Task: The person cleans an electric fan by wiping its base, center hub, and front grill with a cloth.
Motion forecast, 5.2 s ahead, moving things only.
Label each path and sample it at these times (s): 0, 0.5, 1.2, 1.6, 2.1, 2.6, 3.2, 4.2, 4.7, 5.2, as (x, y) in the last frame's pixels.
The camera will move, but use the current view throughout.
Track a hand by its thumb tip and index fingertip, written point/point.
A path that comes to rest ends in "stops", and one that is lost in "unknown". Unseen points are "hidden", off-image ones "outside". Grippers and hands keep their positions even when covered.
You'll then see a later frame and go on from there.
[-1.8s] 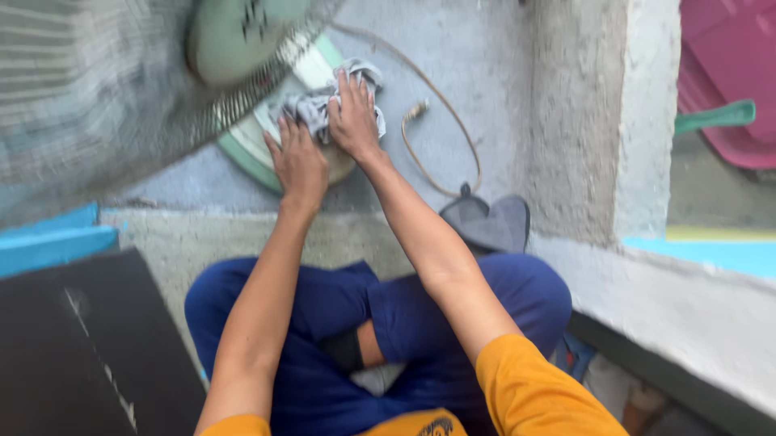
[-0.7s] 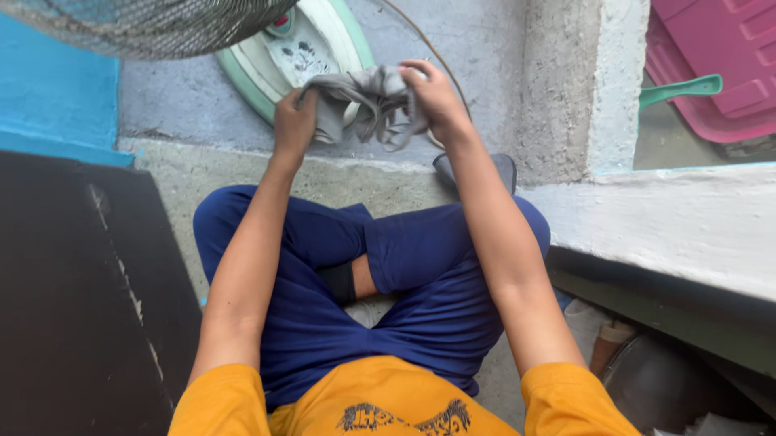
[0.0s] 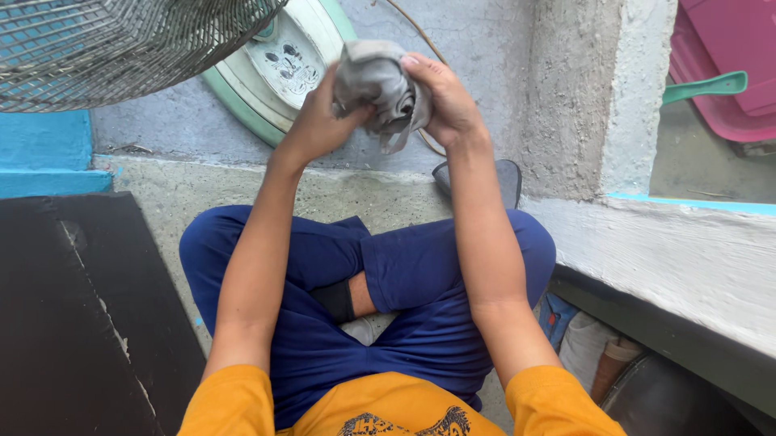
gray cloth: (381, 90) (344, 100) (352, 102) (344, 118) (328, 108) (376, 91) (322, 119) outside (126, 37) outside
left hand: (375, 110)/(355, 61) (333, 71)/(349, 82) (250, 80)/(268, 89) (257, 93)/(250, 91) (270, 103)/(259, 85) (350, 114)/(327, 69) (289, 101)/(288, 84) (147, 60)/outside (115, 50)/outside (127, 61)/outside
right hand: (406, 67)/(389, 65) (372, 121)/(372, 107) (440, 62)/(437, 55) (417, 85)/(446, 64) (408, 112)/(417, 106) (413, 69)/(410, 72) (331, 124)/(324, 106) outside (54, 118)/outside outside

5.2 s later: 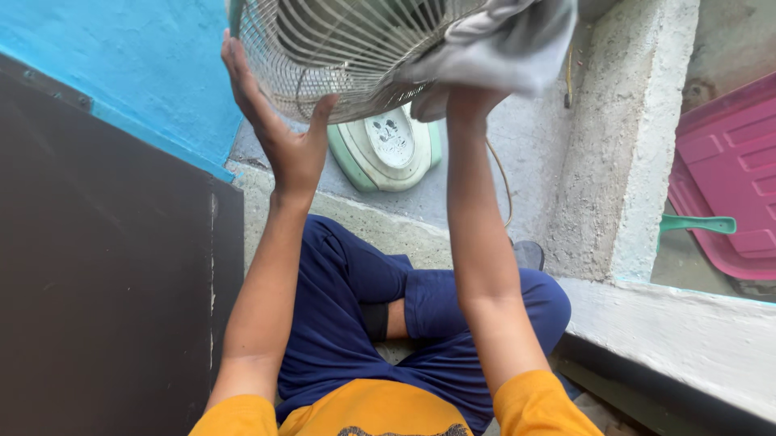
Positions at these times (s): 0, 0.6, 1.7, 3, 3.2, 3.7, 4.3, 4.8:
gray cloth: (500, 55) (378, 125) (393, 89) (435, 70) (447, 73) (446, 77) (349, 68) (359, 96)
left hand: (340, 102)/(239, 62) (326, 114)/(228, 93) (366, 135)/(296, 109) (427, 115)/(420, 86) (431, 121)/(414, 83) (441, 96)/(436, 75) (349, 117)/(329, 95) (347, 130)/(338, 100)
right hand: (479, 15)/outside (371, 110)/(396, 87) (383, 74)/(433, 55) (465, 49)/(488, 43) (478, 54)/(505, 41) (445, 79)/(468, 51) (366, 89)/(388, 66) (401, 105)/(411, 83)

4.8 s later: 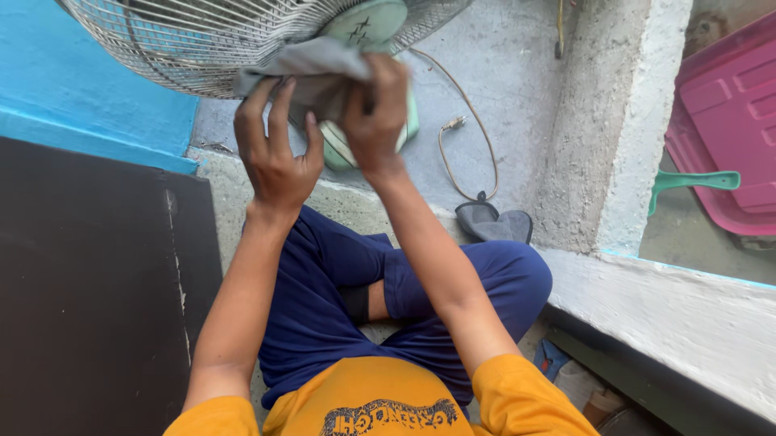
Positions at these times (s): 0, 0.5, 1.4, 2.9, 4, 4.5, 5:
gray cloth: (313, 75) (337, 49) (341, 56) (353, 94) (344, 143) (374, 137) (341, 121)
left hand: (306, 114)/(288, 83) (304, 108)/(124, 82) (311, 100)/(148, 84) (311, 100)/(156, 81) (366, 159)/(323, 133) (384, 148)/(379, 140) (322, 114)/(322, 120)
right hand: (363, 80)/(369, 54) (357, 42)/(370, 16) (329, 71)/(387, 7) (324, 104)/(327, 97) (360, 144)/(359, 109) (394, 132)/(379, 125) (383, 89)/(370, 77)

